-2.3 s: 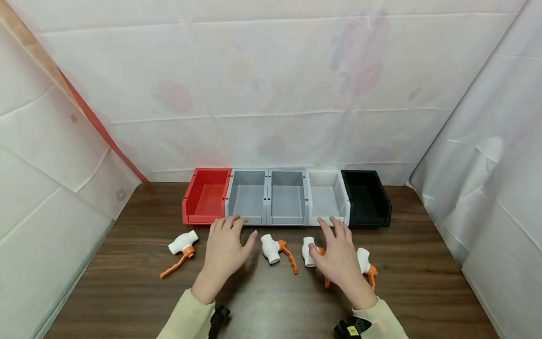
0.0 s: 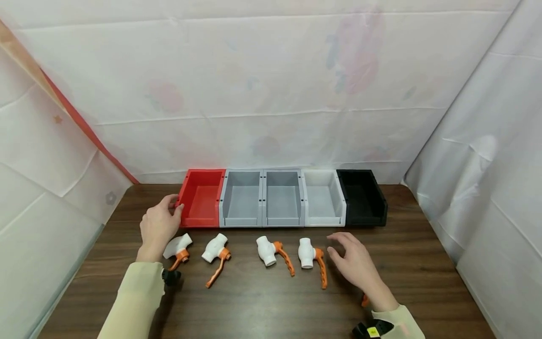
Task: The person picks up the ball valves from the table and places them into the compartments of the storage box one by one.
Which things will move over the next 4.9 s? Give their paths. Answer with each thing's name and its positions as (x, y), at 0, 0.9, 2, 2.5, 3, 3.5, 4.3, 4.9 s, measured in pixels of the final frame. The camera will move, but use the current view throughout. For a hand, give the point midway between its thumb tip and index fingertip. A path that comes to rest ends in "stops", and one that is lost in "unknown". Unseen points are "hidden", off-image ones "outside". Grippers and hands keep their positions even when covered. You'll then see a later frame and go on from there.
white ball valve with orange handle: (362, 263) (362, 263) (357, 263) (356, 264) (356, 263) (356, 262) (363, 248) (365, 230)
right hand: (322, 244) (338, 254) (344, 267) (345, 268) (345, 267) (345, 264) (353, 250) (355, 233)

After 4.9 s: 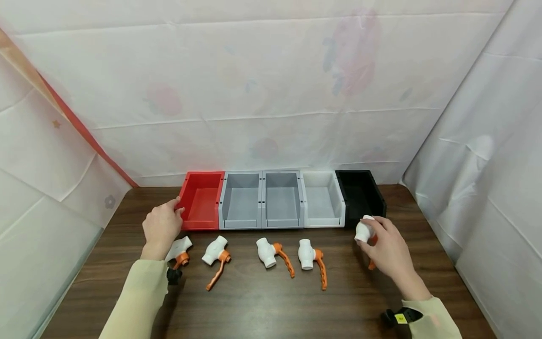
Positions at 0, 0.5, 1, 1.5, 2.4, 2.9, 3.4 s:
white ball valve with orange handle: (364, 231) (361, 216) (361, 210) (360, 204) (361, 198) (357, 195) (355, 190)
right hand: (355, 233) (351, 219) (352, 213) (351, 207) (352, 199) (349, 196) (345, 191)

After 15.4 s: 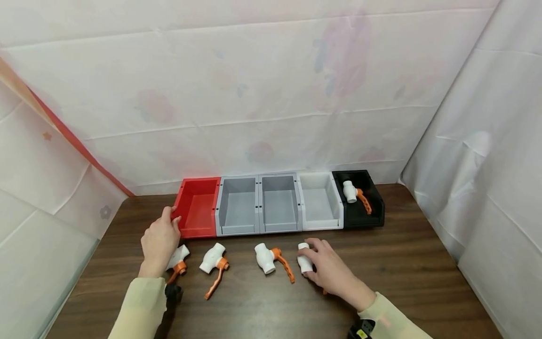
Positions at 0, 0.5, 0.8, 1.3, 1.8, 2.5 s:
white ball valve with orange handle: (305, 261) (306, 261) (306, 261) (312, 253) (319, 237) (321, 210)
right hand: (293, 266) (293, 267) (294, 267) (301, 260) (308, 242) (310, 215)

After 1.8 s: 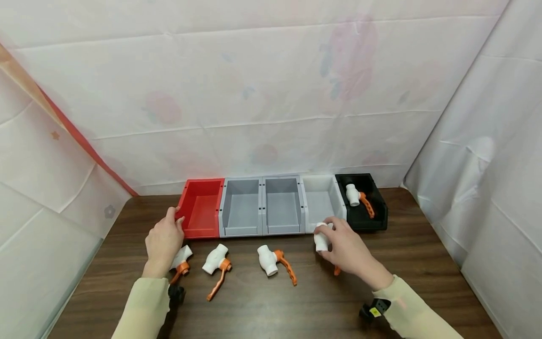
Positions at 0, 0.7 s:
white ball valve with orange handle: (322, 239) (324, 213)
right hand: (311, 244) (313, 217)

